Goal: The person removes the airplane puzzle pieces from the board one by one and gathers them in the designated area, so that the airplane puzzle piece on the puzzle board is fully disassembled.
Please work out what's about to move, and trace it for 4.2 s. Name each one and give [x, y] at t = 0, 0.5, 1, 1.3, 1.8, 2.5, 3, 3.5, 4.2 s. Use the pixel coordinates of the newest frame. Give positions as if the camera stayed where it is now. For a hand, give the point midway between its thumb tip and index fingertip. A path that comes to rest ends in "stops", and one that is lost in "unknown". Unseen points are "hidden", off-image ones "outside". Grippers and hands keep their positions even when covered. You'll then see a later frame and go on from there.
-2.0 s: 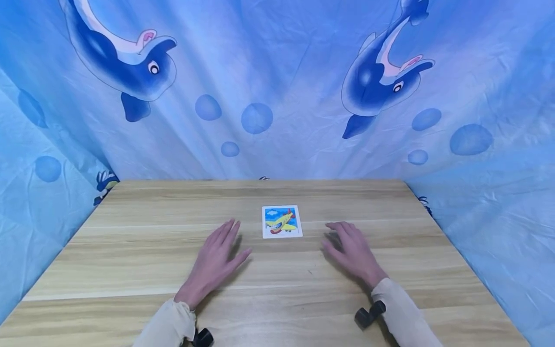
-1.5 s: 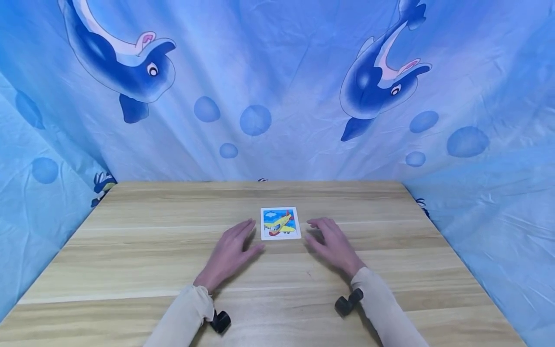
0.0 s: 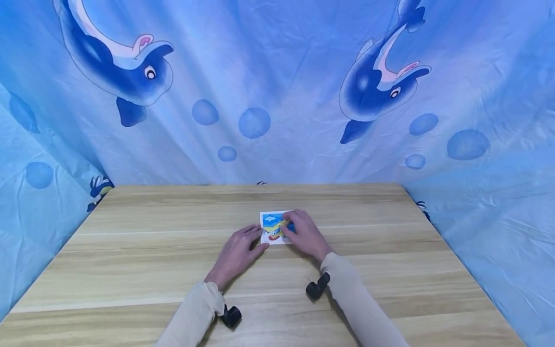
right hand: [276, 224] [268, 224] [263, 223] [261, 221] stops

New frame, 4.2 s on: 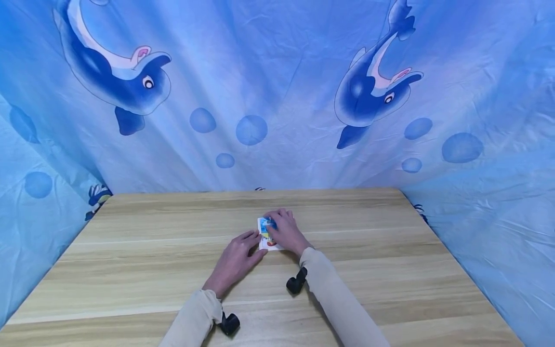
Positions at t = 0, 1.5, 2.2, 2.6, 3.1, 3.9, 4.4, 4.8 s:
blue puzzle piece with white cloud: [267, 222] [277, 221] [299, 222] [311, 223] stops
right hand: [259, 223] [273, 219] [294, 221] [307, 223] [312, 224] [310, 226] [311, 221] [299, 219]

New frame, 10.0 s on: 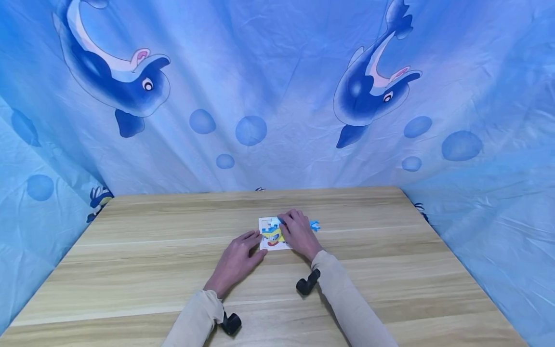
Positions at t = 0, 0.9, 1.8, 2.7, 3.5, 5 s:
blue sky puzzle piece with tabs: [280, 221] [277, 222] [306, 220] [332, 223] stops
right hand: [274, 222] [273, 222] [306, 219] [332, 223] stops

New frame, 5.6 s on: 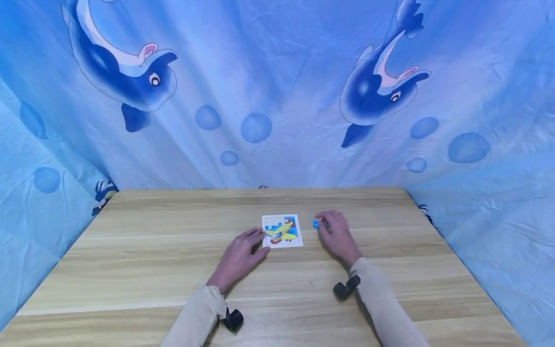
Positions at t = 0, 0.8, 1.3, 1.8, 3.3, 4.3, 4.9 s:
right hand: [313, 222] [289, 222] [286, 222] stops

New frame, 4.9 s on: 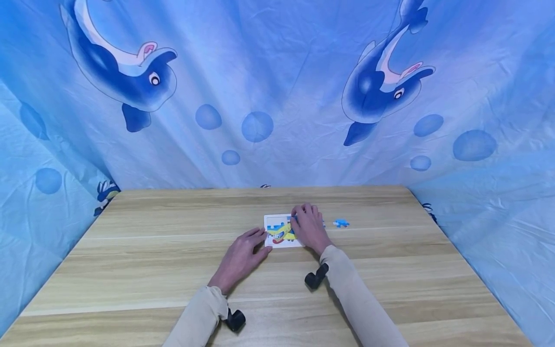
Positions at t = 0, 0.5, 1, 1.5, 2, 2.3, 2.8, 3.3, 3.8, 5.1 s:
puzzle piece with red airplane tail: [293, 219] [293, 218] [293, 219] [293, 219] [292, 219] [293, 217] [293, 218] [294, 217] [294, 217] [336, 218]
right hand: [287, 218] [286, 219] [287, 220] [286, 219] [286, 218] [285, 218] [286, 218] [287, 217] [287, 217] [331, 218]

